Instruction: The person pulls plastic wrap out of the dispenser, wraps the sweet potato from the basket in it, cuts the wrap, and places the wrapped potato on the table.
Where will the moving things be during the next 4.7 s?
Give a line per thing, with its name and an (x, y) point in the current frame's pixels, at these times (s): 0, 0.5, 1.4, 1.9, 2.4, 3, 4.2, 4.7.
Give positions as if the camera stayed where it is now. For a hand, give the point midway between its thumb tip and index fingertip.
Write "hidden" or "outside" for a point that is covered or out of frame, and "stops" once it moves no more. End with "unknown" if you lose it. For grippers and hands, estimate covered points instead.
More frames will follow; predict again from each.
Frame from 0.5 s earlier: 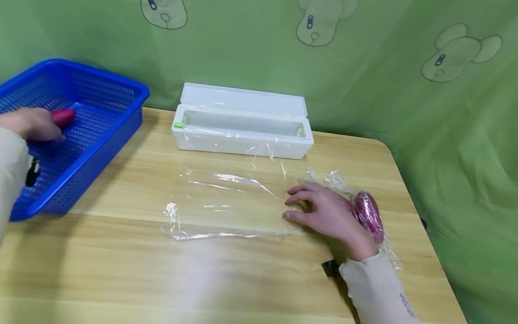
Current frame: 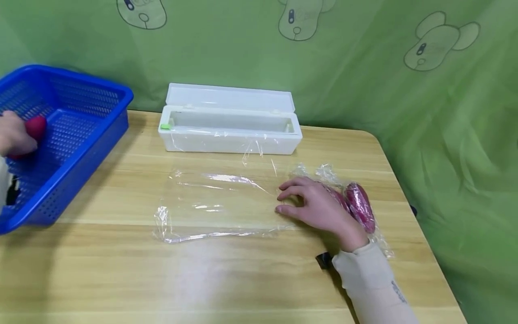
purple sweet potato: hidden hidden (232, 188) (233, 190) (241, 209) (234, 191) (238, 201) (238, 203)

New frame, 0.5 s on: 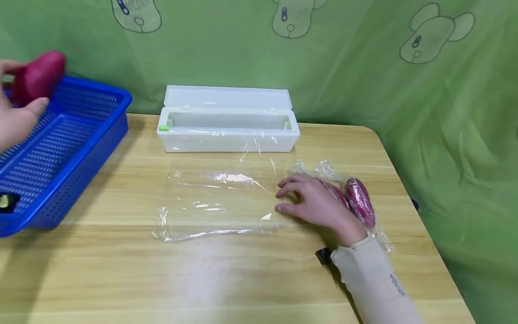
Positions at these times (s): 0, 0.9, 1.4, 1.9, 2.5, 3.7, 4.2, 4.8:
purple sweet potato: hidden (231, 186) (231, 188) (239, 207) (232, 189) (236, 199) stops

